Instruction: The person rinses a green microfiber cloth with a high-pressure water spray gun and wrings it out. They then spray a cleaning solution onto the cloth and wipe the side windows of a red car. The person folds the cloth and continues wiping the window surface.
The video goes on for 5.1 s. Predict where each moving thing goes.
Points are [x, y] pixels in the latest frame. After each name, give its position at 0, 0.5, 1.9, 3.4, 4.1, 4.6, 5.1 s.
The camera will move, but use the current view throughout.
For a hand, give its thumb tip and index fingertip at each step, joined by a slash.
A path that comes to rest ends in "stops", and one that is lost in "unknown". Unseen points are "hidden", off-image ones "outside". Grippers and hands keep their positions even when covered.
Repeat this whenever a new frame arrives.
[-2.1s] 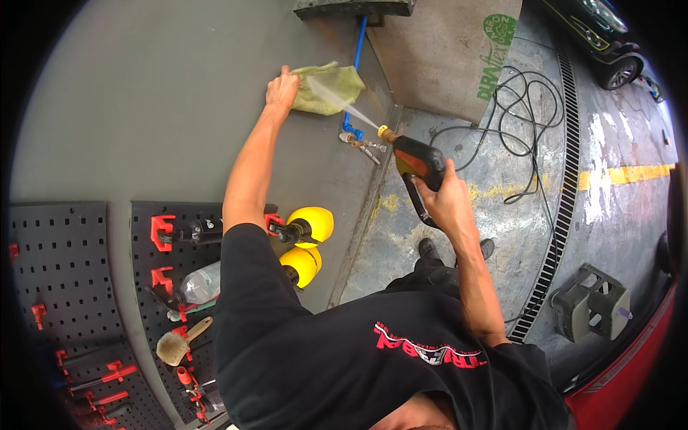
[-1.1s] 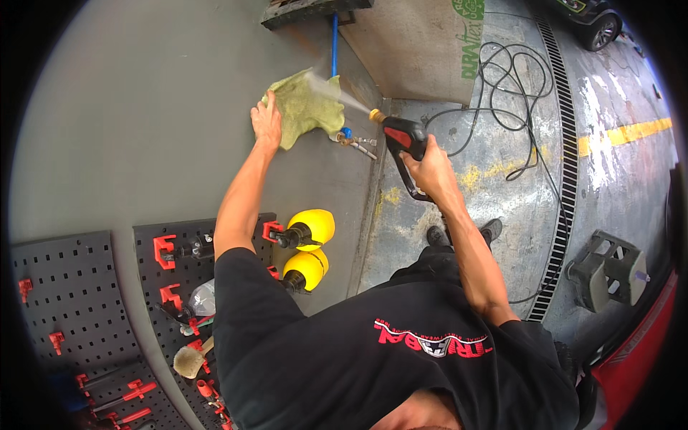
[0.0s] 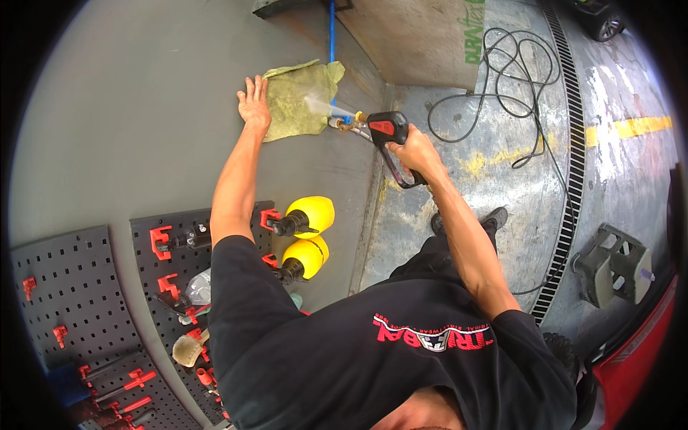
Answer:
green microfiber cloth: [300, 101] [300, 97] [300, 97] [303, 93] stops
black and red pressure spray gun: [387, 133] [387, 137] [394, 117] [380, 111] [390, 117] [376, 115] [381, 107]
left hand: [260, 136]/[264, 79] [261, 132]/[264, 77] [256, 133]/[263, 81] [268, 106]/[275, 82] [261, 110]/[273, 77] [261, 109]/[271, 78] [265, 100]/[271, 78]
right hand: [391, 147]/[405, 138] [394, 144]/[412, 128] [393, 131]/[405, 125] [384, 124]/[400, 113] [395, 134]/[410, 122] [383, 131]/[398, 116] [389, 121]/[403, 108]

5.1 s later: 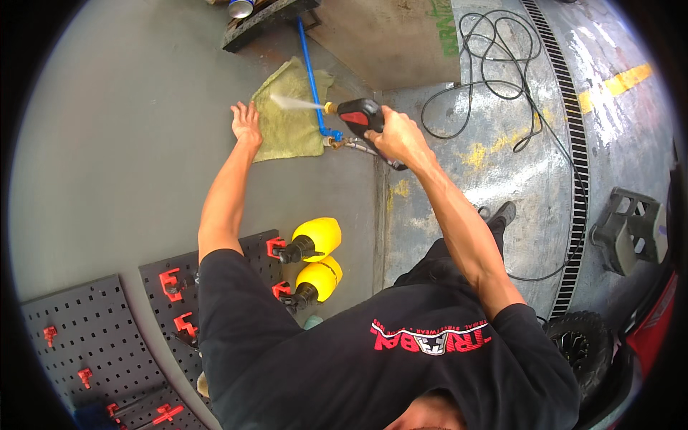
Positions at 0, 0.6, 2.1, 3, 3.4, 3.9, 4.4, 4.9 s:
green microfiber cloth: [287, 114] [289, 119] [289, 120] [288, 118] [288, 122] [290, 126] [296, 121] [302, 117]
black and red pressure spray gun: [362, 120] [374, 130] [363, 117] [362, 136] [362, 163] [381, 143] [384, 136] [440, 133]
left hand: [252, 133]/[254, 110] [252, 133]/[254, 109] [253, 134]/[254, 112] [252, 137]/[256, 108] [247, 163]/[256, 106] [249, 151]/[264, 121] [258, 136]/[262, 125] [266, 115]/[270, 112]
right hand: [373, 133]/[385, 117] [382, 144]/[393, 130] [366, 131]/[378, 119] [372, 152]/[383, 137] [375, 180]/[381, 158] [388, 159]/[400, 147] [389, 152]/[401, 138] [440, 152]/[450, 146]

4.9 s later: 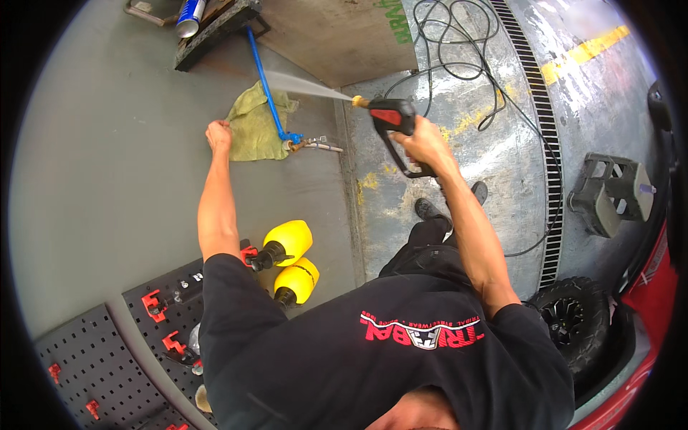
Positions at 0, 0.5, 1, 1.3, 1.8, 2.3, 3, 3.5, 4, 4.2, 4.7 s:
green microfiber cloth: [258, 125] [277, 122] [285, 145] [292, 137] [258, 135] [249, 143] [222, 119] [221, 114] [223, 119] [226, 126] [227, 119]
black and red pressure spray gun: [392, 120] [480, 135] [511, 165] [514, 177] [483, 182] [326, 169] [280, 158] [296, 130] [283, 154] [281, 152] [306, 130]
left hand: [222, 127]/[226, 124] [211, 107]/[217, 101] [252, 133]/[243, 139] [233, 120]/[234, 123] [197, 113]/[195, 119] [195, 136]/[197, 136] [178, 134]/[179, 135] [177, 131]/[178, 131] stops
right hand: [394, 140]/[404, 132] [477, 148]/[482, 150] [507, 178]/[509, 175] [510, 189]/[514, 194] [477, 198]/[481, 198] [330, 190]/[340, 178] [288, 181]/[309, 154] [302, 148]/[319, 128] [287, 178]/[298, 170] [282, 173]/[291, 166] [304, 147]/[315, 148]

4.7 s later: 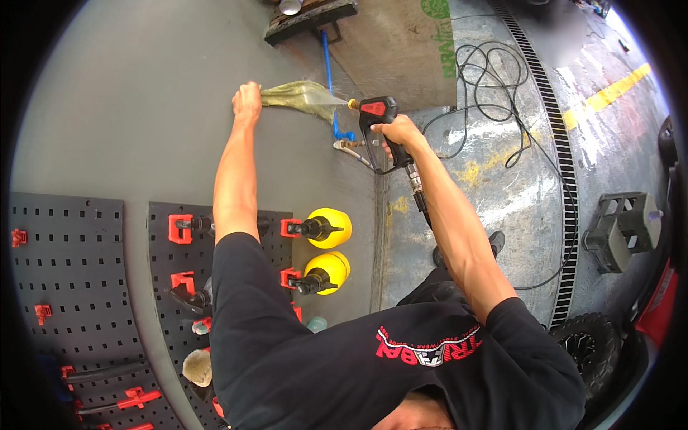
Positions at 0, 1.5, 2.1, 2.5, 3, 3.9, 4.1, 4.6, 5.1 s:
black and red pressure spray gun: [377, 115] [363, 106] [346, 98] [375, 97] [357, 103] [381, 109] [371, 112] [375, 117] [381, 117]
left hand: [252, 91]/[252, 94] [254, 86]/[254, 87] [262, 94]/[263, 96] [261, 91]/[261, 94] [261, 90]/[262, 94] [264, 90]/[264, 95] [265, 94]/[265, 98] [271, 97]/[270, 101] [272, 95]/[272, 99]
right hand: [374, 129]/[381, 134] [368, 119]/[382, 119] [360, 115]/[377, 107] [378, 113]/[396, 107] [366, 123]/[386, 114] [383, 125]/[399, 120] [378, 129]/[396, 121] [378, 138]/[397, 126] [382, 139]/[400, 129]

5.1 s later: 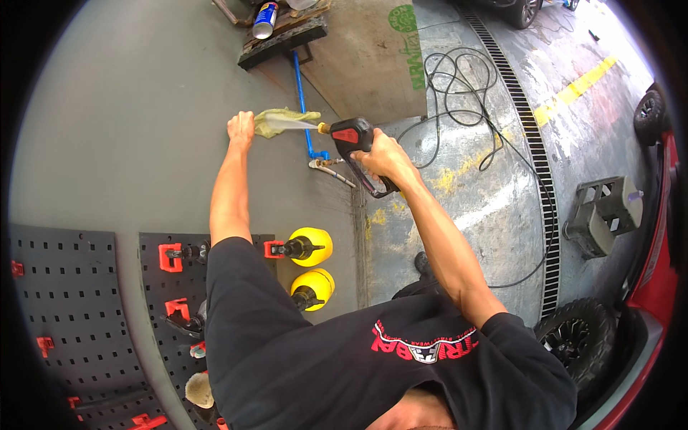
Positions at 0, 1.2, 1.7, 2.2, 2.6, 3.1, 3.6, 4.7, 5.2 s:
green microfiber cloth: [279, 121] [277, 132] [297, 130] [373, 172] [401, 169] [394, 99] [397, 41] [380, 86] [367, 94]
black and red pressure spray gun: [353, 141] [412, 84] [456, 19] outside outside outside stops
left hand: [249, 118]/[248, 122] [232, 113]/[233, 115] [223, 142]/[219, 141] [328, 189]/[323, 190] [378, 193]/[370, 192] [374, 112]/[370, 115] [375, 44]/[372, 43] [385, 89]/[373, 77] [380, 90]/[357, 90]
right hand: [356, 158]/[372, 146] [408, 93]/[418, 92] [450, 24]/[455, 24] outside outside [360, 2]/outside [416, 75]/[399, 63] [359, 82]/[364, 96] [344, 94]/[349, 104]

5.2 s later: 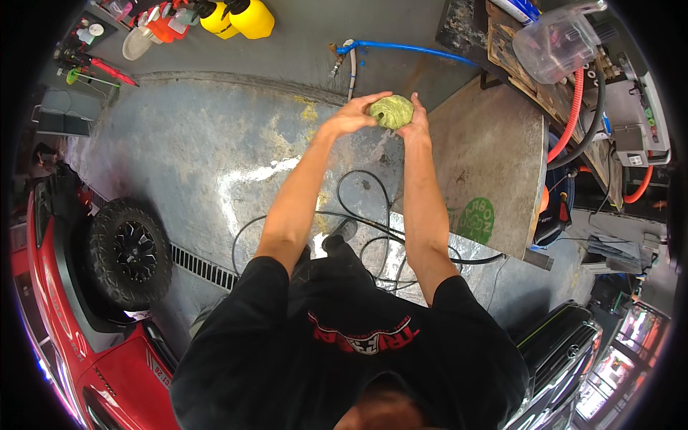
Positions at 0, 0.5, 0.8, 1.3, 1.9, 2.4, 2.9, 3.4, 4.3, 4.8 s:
green microfiber cloth: [391, 112] [365, 104] [340, 125] hidden hidden hidden [435, 303] [523, 358] [613, 282] [628, 220]
left hand: [378, 120]/[392, 94] [363, 80]/[369, 84] [372, 91]/[364, 103] [313, 127]/[296, 143] [246, 172]/[241, 183] [289, 180]/[285, 205] [448, 285]/[445, 287] [539, 337]/[543, 341] [588, 268]/[593, 269] [595, 253]/[594, 248]
right hand: [408, 92]/[394, 93] [346, 90]/[361, 96] [317, 117]/[328, 120] [260, 175]/[260, 177] [203, 212]/[205, 211] [246, 218]/[248, 212] [441, 314]/[449, 317] [516, 369]/[515, 370] [628, 286]/[625, 288] [629, 214]/[626, 211]

